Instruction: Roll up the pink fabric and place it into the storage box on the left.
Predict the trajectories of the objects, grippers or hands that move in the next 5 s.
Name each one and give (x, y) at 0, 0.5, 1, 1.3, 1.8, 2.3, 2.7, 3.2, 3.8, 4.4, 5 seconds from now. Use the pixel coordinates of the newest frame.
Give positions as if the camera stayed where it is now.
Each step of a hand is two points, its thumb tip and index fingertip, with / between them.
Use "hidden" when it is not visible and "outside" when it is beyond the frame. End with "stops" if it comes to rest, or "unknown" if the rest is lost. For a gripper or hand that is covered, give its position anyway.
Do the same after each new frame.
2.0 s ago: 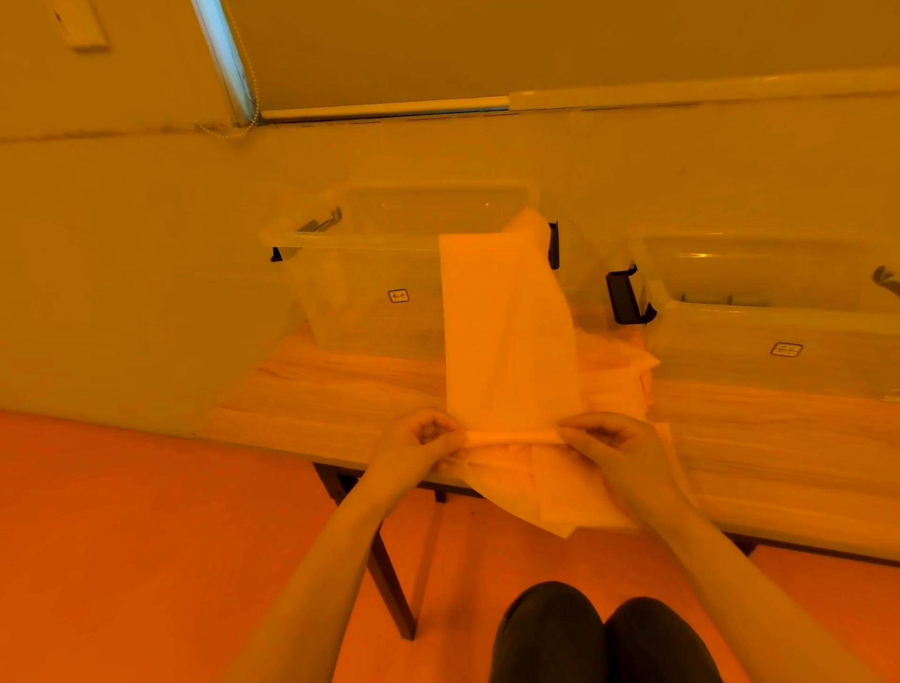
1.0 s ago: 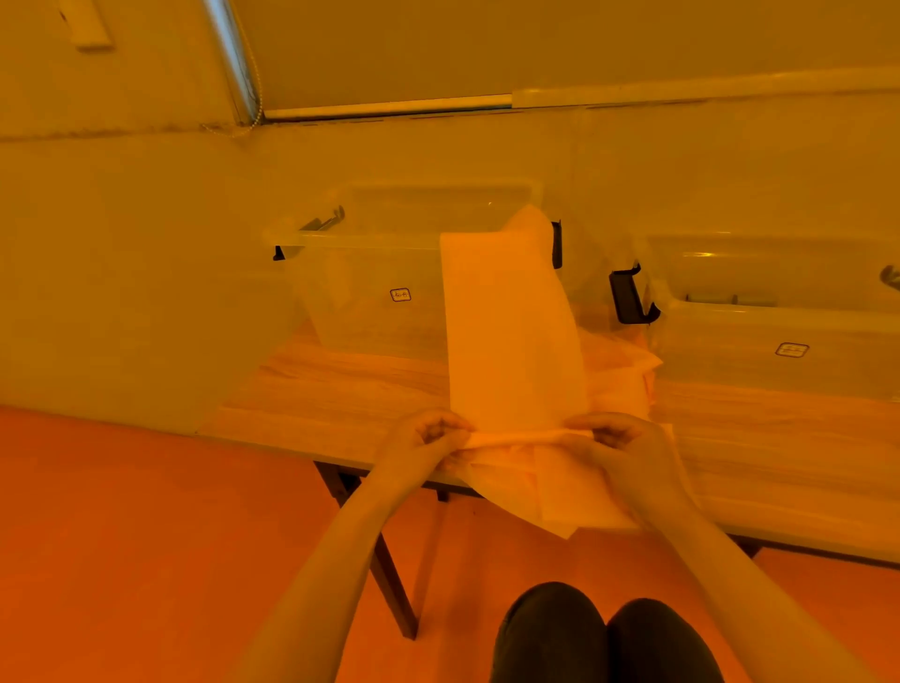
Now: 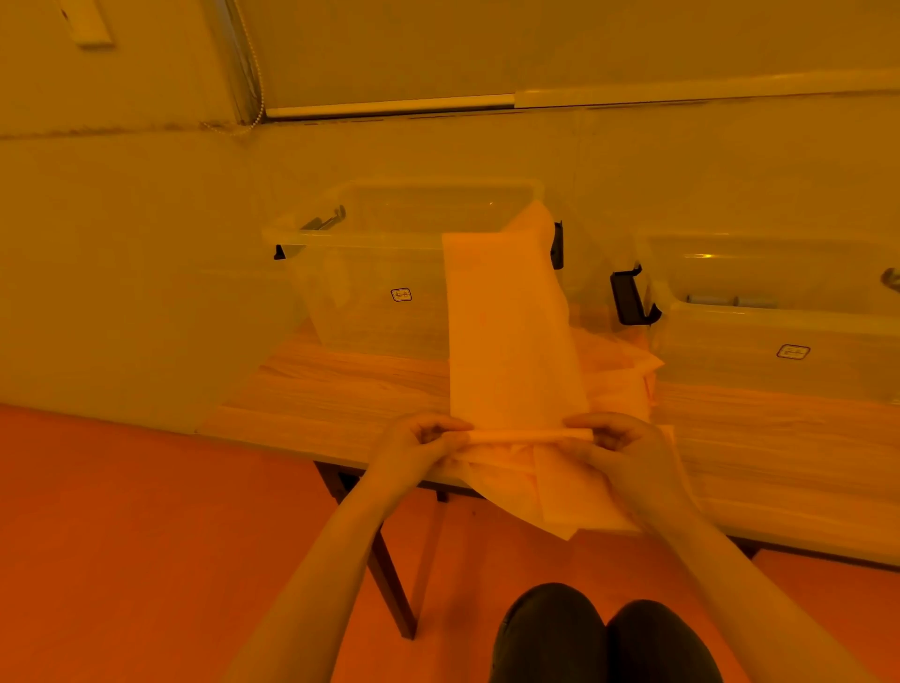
pink fabric strip: (516, 369) (519, 370) (520, 368) (521, 367) (518, 366) (520, 365) (522, 366) (523, 423) (525, 427) (525, 428) (517, 405)
left hand: (467, 431)/(472, 424) (469, 434)/(475, 430) (460, 430)/(467, 420) (462, 427)/(469, 421) (463, 423)/(463, 420) (463, 421)/(468, 420) (463, 418)/(467, 423) (465, 428)/(467, 417) (464, 422)/(460, 420) (466, 428)/(474, 418) (468, 403)/(471, 387)
right hand: (566, 440)/(565, 420) (567, 436)/(567, 420) (571, 437)/(571, 416) (572, 428)/(573, 414) (572, 428)/(578, 408) (574, 426)/(578, 407) (572, 428)/(581, 408) (574, 428)/(583, 408) (572, 428)/(583, 409) (573, 429)/(578, 408) (567, 407)/(571, 383)

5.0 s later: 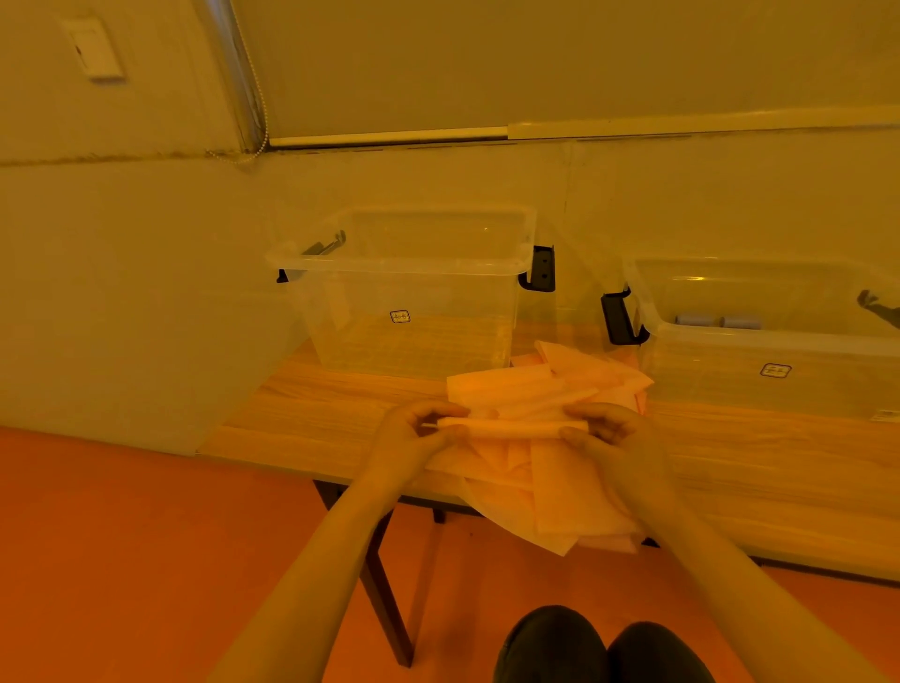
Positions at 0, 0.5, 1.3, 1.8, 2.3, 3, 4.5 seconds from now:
pink fabric strip: (513, 425) (526, 350) (529, 411) (537, 417) (543, 415) (547, 413) (540, 426)
left hand: (466, 424)/(468, 408) (469, 325)/(472, 303) (475, 397)/(474, 386) (485, 409)/(481, 391) (486, 409)/(482, 397) (486, 411)/(482, 388) (498, 428)/(497, 410)
right hand: (562, 427)/(565, 404) (584, 325)/(590, 302) (582, 410)/(583, 395) (582, 415)/(586, 397) (596, 409)/(608, 392) (600, 408)/(610, 390) (582, 420)/(584, 405)

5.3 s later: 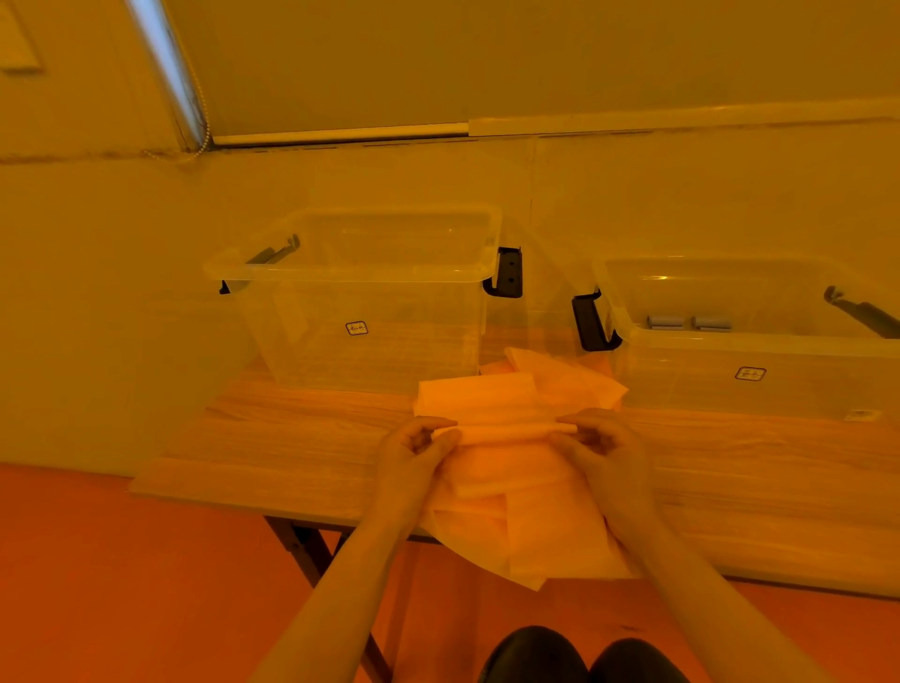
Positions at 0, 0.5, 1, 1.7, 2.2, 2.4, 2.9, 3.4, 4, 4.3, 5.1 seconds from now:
pink fabric strip: (506, 441) (513, 443) (512, 445) (509, 444) (509, 423) (512, 412) (519, 413) stops
left hand: (456, 429)/(455, 422) (454, 430)/(449, 416) (463, 438)/(457, 417) (461, 425)/(459, 409) (459, 393)/(461, 379) (461, 385)/(461, 371) (476, 395)/(469, 377) (474, 393)/(469, 373) (477, 397)/(471, 376) stops
right hand: (553, 434)/(558, 417) (563, 423)/(567, 403) (548, 433)/(553, 423) (551, 431)/(554, 417) (551, 406)/(555, 391) (549, 389)/(553, 372) (560, 386)/(559, 375) (560, 400)/(562, 377) (562, 394)/(566, 376) (565, 391)/(567, 378) (561, 396)/(563, 388)

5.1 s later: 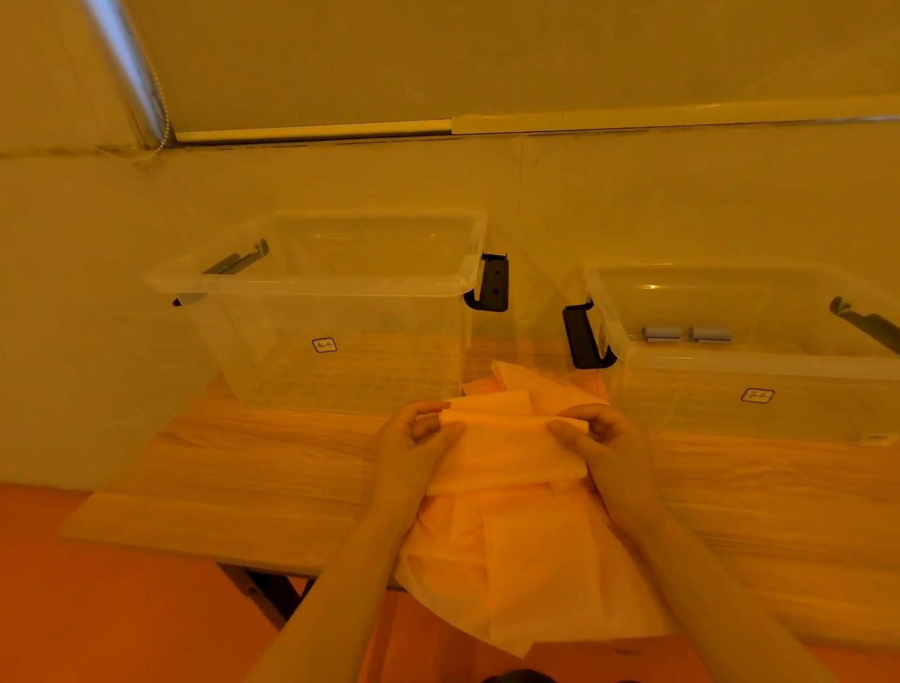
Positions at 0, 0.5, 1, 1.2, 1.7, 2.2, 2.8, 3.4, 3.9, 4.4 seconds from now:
pink fabric strip: (509, 445) (509, 444) (506, 439) (506, 437) (506, 438) (504, 433) stops
right hand: (551, 423)/(553, 412) (553, 419)/(557, 409) (554, 418)/(558, 403) (554, 416)/(557, 404) (555, 417)/(556, 408) (554, 417)/(552, 408) (554, 416)/(556, 400) (547, 425)/(556, 393) (555, 419)/(558, 403) (554, 419)/(560, 391)

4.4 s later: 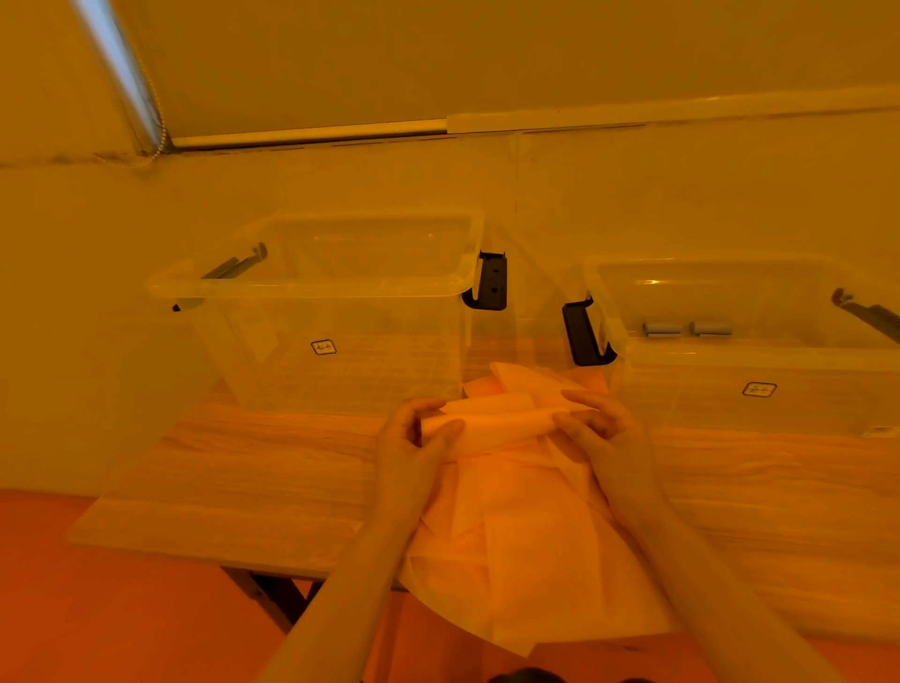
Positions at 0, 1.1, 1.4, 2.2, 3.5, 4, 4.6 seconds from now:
pink fabric strip: (501, 427) (482, 438) (484, 437) (482, 437) (481, 439) stops
left hand: (456, 420)/(443, 398) (431, 442)/(422, 425) (424, 443)/(417, 425) (420, 434)/(417, 425) (432, 444)/(423, 422) (431, 443)/(423, 435) (424, 435)/(422, 432)
right hand: (554, 417)/(560, 388) (543, 427)/(543, 409) (537, 436)/(544, 409) (536, 437)/(543, 409) (542, 430)/(545, 420) (526, 448)/(537, 420) (536, 430)/(539, 404)

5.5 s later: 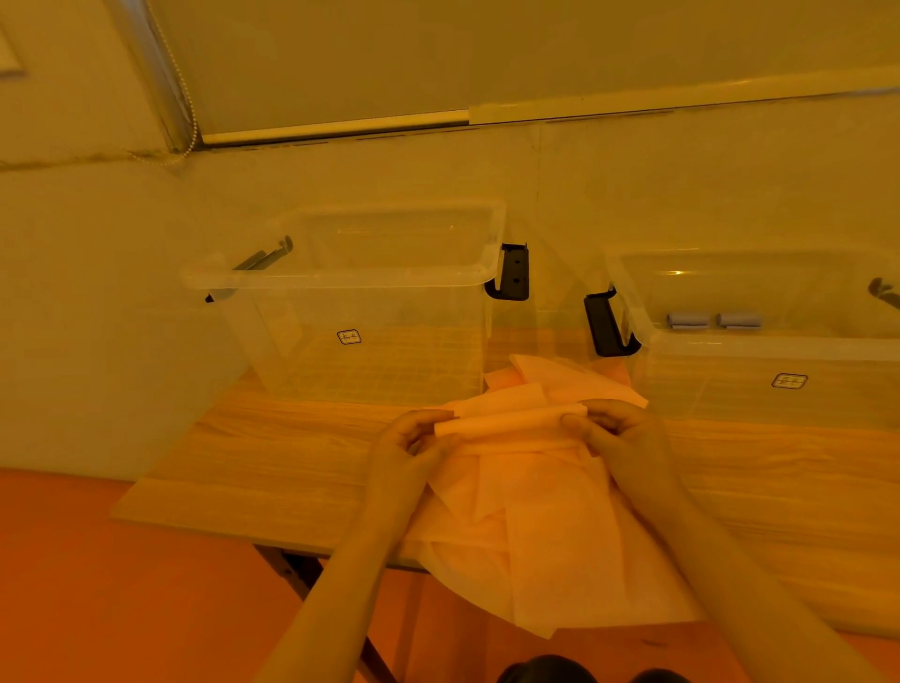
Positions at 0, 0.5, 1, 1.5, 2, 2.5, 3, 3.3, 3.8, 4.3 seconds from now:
left hand: (453, 436)/(451, 411) (451, 425)/(449, 410) (442, 419)/(440, 417) (444, 421)/(436, 414) (449, 426)/(438, 399) (449, 423)/(443, 405) stops
right hand: (566, 413)/(563, 403) (559, 418)/(562, 403) (544, 437)/(545, 408) (546, 415)/(539, 397) (554, 418)/(555, 396) (548, 424)/(555, 403) (550, 427)/(557, 400) (550, 423)/(560, 395) (552, 421)/(561, 397) (548, 425)/(554, 404)

